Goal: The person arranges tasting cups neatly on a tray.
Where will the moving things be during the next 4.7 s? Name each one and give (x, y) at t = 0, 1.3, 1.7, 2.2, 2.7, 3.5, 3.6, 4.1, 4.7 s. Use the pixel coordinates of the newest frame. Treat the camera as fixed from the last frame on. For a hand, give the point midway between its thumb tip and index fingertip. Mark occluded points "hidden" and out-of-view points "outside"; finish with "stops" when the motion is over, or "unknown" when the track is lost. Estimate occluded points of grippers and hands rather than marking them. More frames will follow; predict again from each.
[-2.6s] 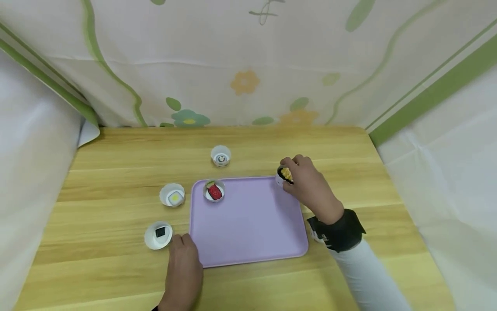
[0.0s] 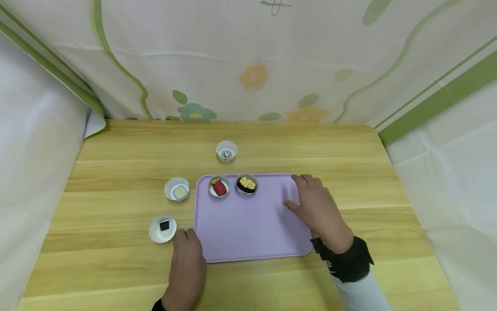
tasting cup with dark triangular sushi: hidden (325, 230) (323, 217) (312, 199) (296, 184) (273, 183) stops

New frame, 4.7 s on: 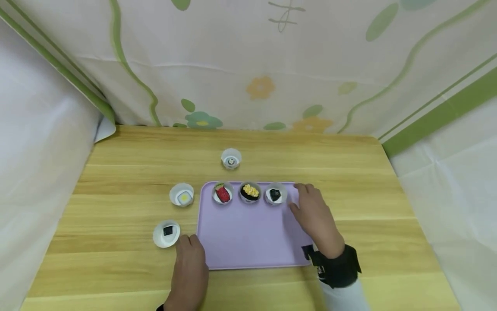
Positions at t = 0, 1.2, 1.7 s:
left hand: (192, 256) (220, 186) unknown
right hand: (293, 197) (314, 230) unknown

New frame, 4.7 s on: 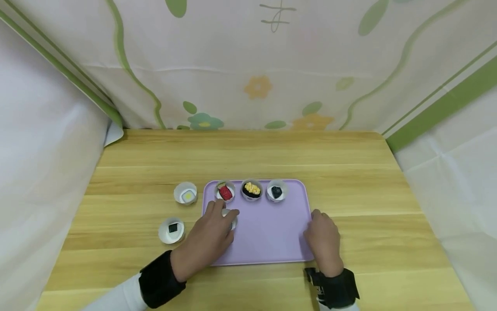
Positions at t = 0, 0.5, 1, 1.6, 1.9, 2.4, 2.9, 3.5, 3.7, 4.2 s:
tasting cup with yellow-centered square sushi: (186, 194) (186, 194) (186, 194) (186, 194) (186, 193) (186, 192) (189, 190) (206, 186) (216, 192) hidden
left hand: (234, 225) (235, 224) (236, 224) (212, 193) (197, 190) (194, 195) (194, 192) (213, 192) (224, 197) unknown

